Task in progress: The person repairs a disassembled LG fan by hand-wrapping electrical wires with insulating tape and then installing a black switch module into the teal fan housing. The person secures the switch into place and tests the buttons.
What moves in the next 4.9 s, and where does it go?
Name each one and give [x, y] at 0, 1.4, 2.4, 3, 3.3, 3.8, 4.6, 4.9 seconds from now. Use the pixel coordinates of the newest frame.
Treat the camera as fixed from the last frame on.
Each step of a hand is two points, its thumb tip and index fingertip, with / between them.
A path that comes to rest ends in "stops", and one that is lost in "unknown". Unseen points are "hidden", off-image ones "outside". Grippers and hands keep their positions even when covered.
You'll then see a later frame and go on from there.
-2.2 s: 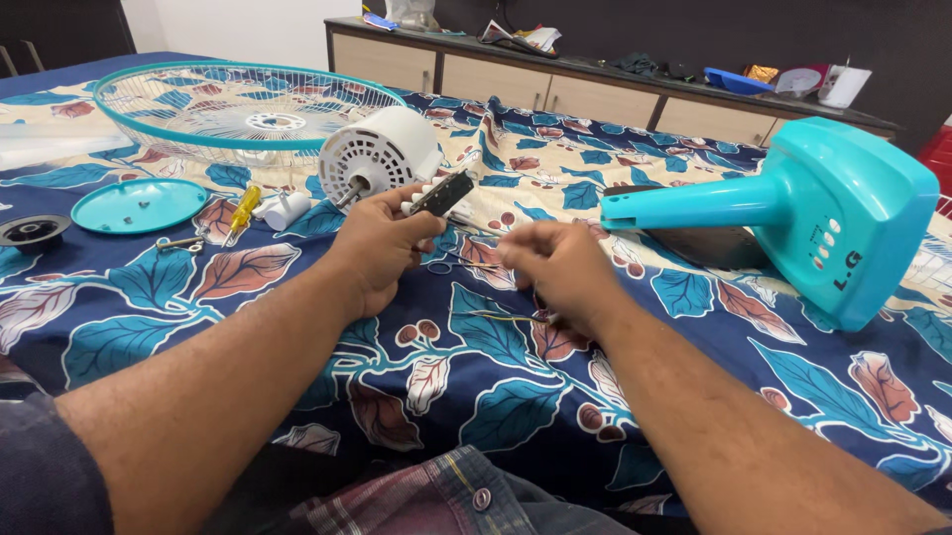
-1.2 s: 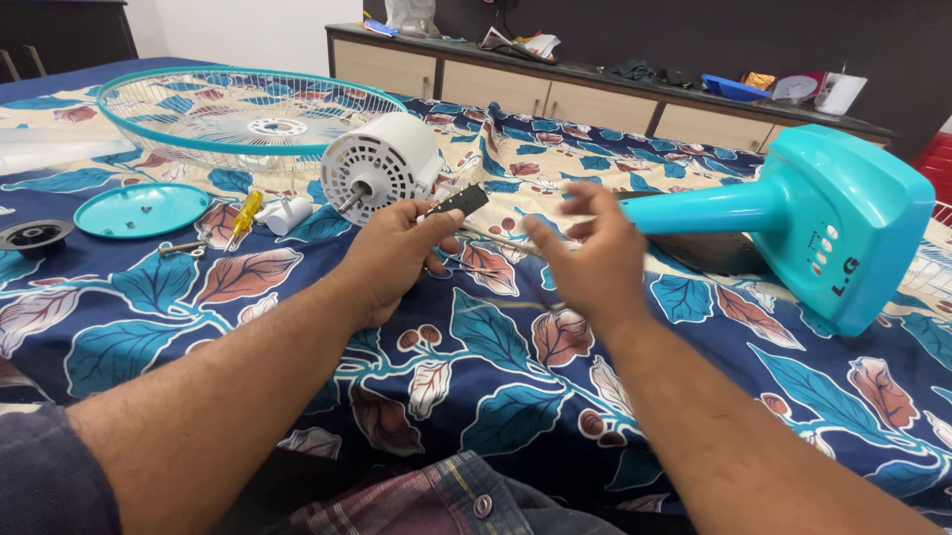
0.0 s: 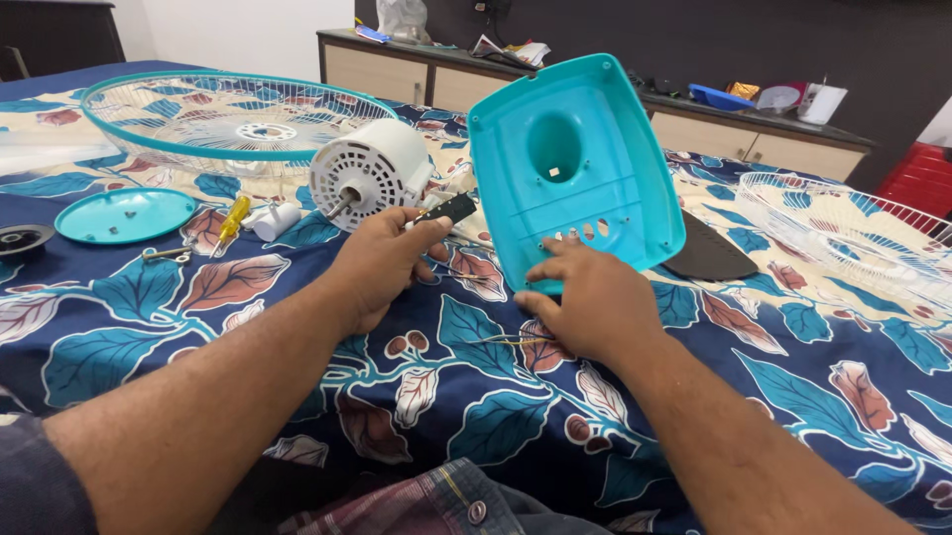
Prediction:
teal fan base housing: [573, 175] [536, 201] [527, 216] [522, 250] [543, 228] [510, 148] [504, 174] [512, 173]
black switch module with white buttons: [446, 211] [423, 193] [520, 255] [622, 263] [621, 257] [649, 255] hidden hidden
left hand: [444, 224]/[445, 226] [395, 196]/[421, 222] [507, 284]/[544, 211] [463, 259]/[454, 268] [511, 245]/[506, 243] [482, 172]/[486, 169] [443, 202]/[465, 203] [444, 197]/[468, 197]
right hand: [528, 299]/[534, 273] [570, 268]/[557, 223] [586, 243]/[573, 249] [642, 272]/[640, 265] [638, 269]/[636, 263] [635, 266]/[635, 264] [526, 250]/[534, 218] [537, 228]/[531, 223]

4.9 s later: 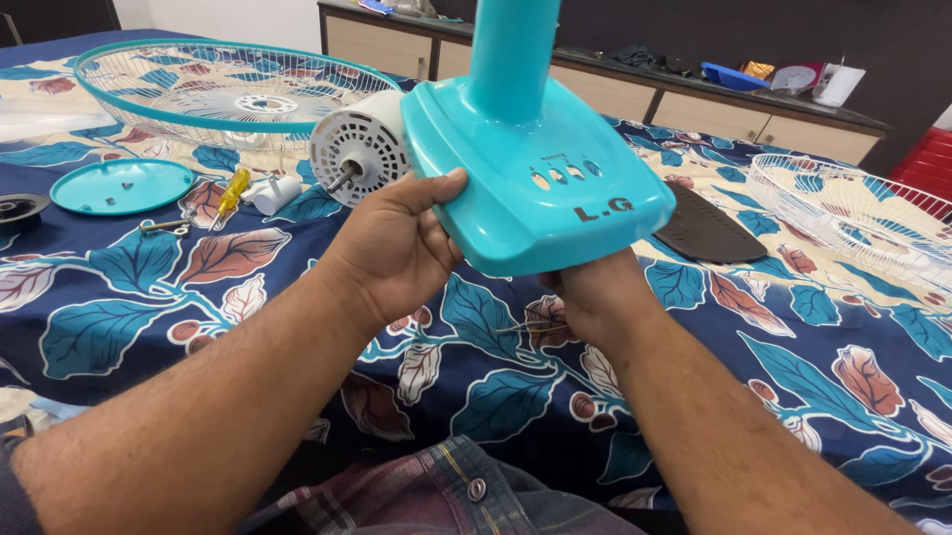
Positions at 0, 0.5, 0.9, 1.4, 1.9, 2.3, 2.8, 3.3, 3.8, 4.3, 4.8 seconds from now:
teal fan base housing: [521, 146] [541, 149] [533, 144] [521, 119] [610, 49] [577, 98] [593, 177] [571, 151] [552, 154] stops
black switch module with white buttons: hidden hidden hidden [570, 230] [656, 230] [682, 223] [680, 207] [641, 171] [533, 223] stops
left hand: [450, 168]/[474, 170] [462, 181]/[488, 177] [467, 162]/[493, 158] [456, 140]/[478, 145] [533, 79]/outside [570, 181]/[602, 94] [515, 176]/[511, 136] [474, 144]/[469, 164] [456, 171]/[451, 180] [503, 223]/[478, 192] [500, 243]/[472, 187]
right hand: [543, 204]/[537, 200] [544, 237]/[543, 200] [582, 231]/[565, 224] [596, 236]/[576, 242] [679, 221]/[662, 222] [712, 211]/[712, 212] [708, 189]/[702, 190] [627, 185]/[658, 162] [526, 246]/[538, 210] [533, 250]/[536, 213] [539, 247]/[549, 215]

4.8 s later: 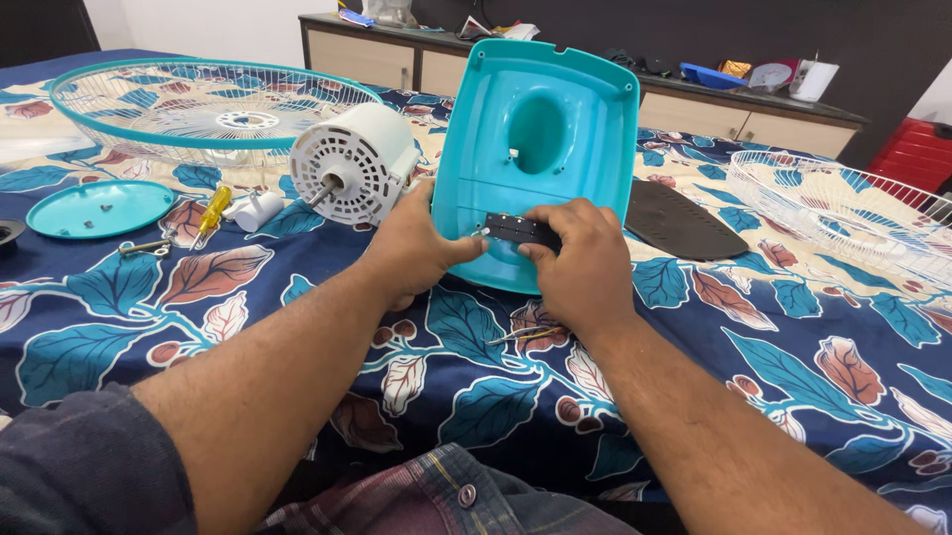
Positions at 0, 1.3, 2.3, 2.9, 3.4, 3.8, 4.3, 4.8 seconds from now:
left hand: [482, 249]/[453, 194] [473, 226]/[432, 151] [476, 236]/[459, 221] [476, 232]/[464, 211] [475, 235]/[462, 224] [474, 232]/[459, 224] [475, 233]/[461, 213] [476, 233]/[462, 226]
right hand: [521, 251]/[529, 219] [538, 255]/[558, 217] [545, 247]/[552, 220] stops

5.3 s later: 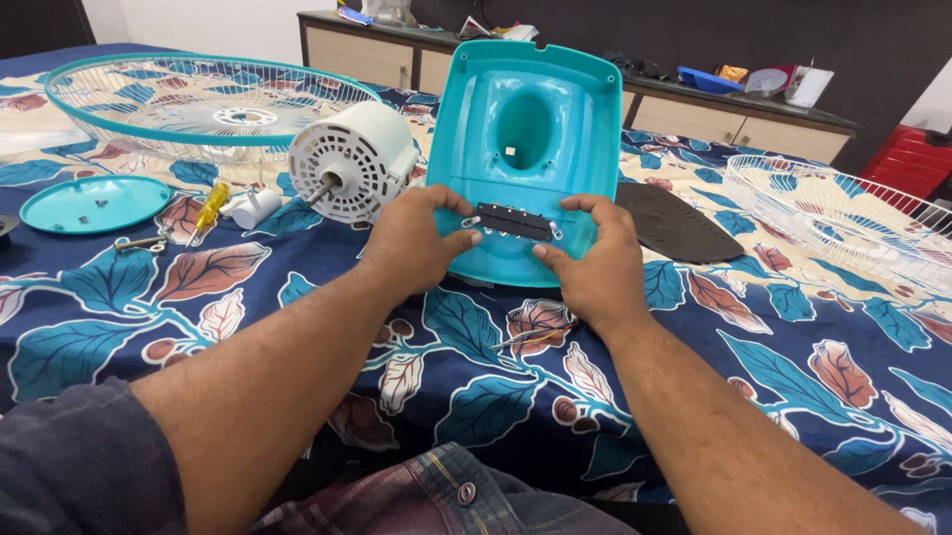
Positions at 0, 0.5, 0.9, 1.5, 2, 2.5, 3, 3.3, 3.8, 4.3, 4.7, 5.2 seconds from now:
left hand: [476, 240]/[461, 216] [488, 241]/[477, 185] [488, 250]/[478, 217] [488, 240]/[474, 209] [490, 241]/[484, 212] [469, 245]/[462, 218] [482, 228]/[457, 237] [482, 223]/[455, 243] [482, 244]/[453, 233] [469, 242]/[462, 221] [469, 248]/[470, 218] [470, 240]/[470, 219]
right hand: [537, 251]/[568, 208] [540, 246]/[554, 221] [540, 253]/[554, 226] [536, 254]/[559, 226] [538, 248]/[550, 220] [539, 249]/[551, 223] [539, 249]/[552, 226] [538, 248]/[552, 226] [537, 247]/[551, 223] [533, 248]/[544, 220] [531, 241]/[540, 215] [531, 246]/[544, 224]

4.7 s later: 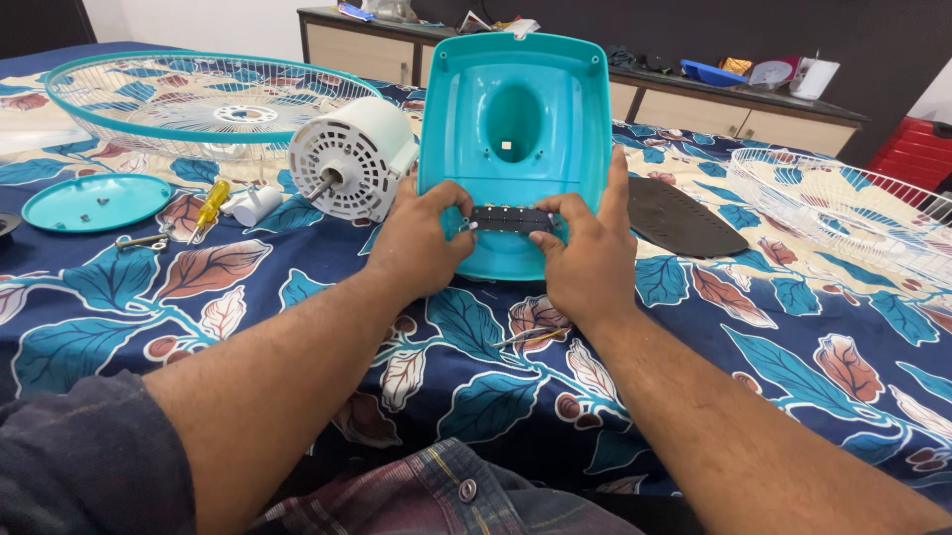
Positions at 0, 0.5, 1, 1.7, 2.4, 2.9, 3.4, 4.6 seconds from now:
teal fan base housing: [515, 153] [521, 153] [521, 154] [523, 155] [509, 154] [516, 156] [538, 136] [492, 212]
left hand: [467, 242]/[468, 212] [469, 235]/[468, 214] [478, 220]/[469, 210] [473, 233]/[459, 219] [473, 196]/[465, 188] [481, 205]/[469, 189] [488, 208]/[473, 167] [439, 230]/[442, 217]
right hand: [529, 235]/[539, 209] [530, 240]/[543, 218] [532, 238]/[545, 218] [532, 238]/[546, 219] [526, 246]/[535, 217] [547, 229]/[589, 192] [557, 230]/[587, 181] [584, 265]/[588, 225]

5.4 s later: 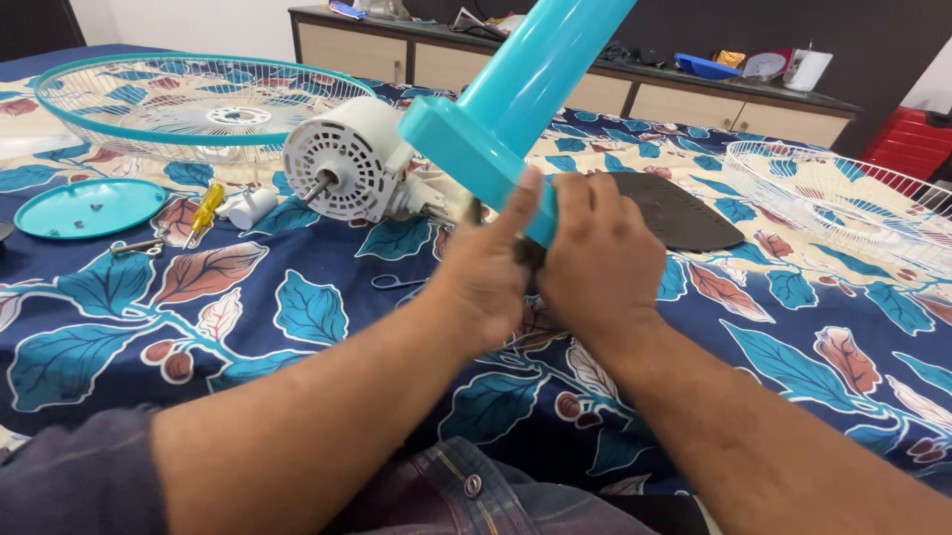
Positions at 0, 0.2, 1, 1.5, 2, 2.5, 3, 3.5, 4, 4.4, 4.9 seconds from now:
teal fan base housing: [491, 141] [481, 141] [523, 166] [505, 180] [510, 182] [510, 180] [509, 182] [506, 180] stops
black switch module with white buttons: hidden hidden [583, 220] [560, 217] [563, 218] [559, 221] [552, 228] [559, 218] stops
left hand: [523, 170]/[530, 166] [540, 181]/[554, 198] [519, 214]/[529, 206] [499, 215]/[511, 210] [501, 216]/[507, 212] [502, 216]/[512, 213] [498, 215]/[510, 212] [495, 211]/[508, 210] stops
right hand: [554, 235]/[562, 189] [535, 253]/[550, 200] [617, 201]/[590, 203] [582, 206]/[570, 214] [581, 200]/[566, 210] [572, 208]/[567, 221] [559, 213]/[566, 225] [582, 201]/[563, 213] [568, 205]/[556, 212] [582, 199]/[562, 210] [568, 205]/[555, 212]

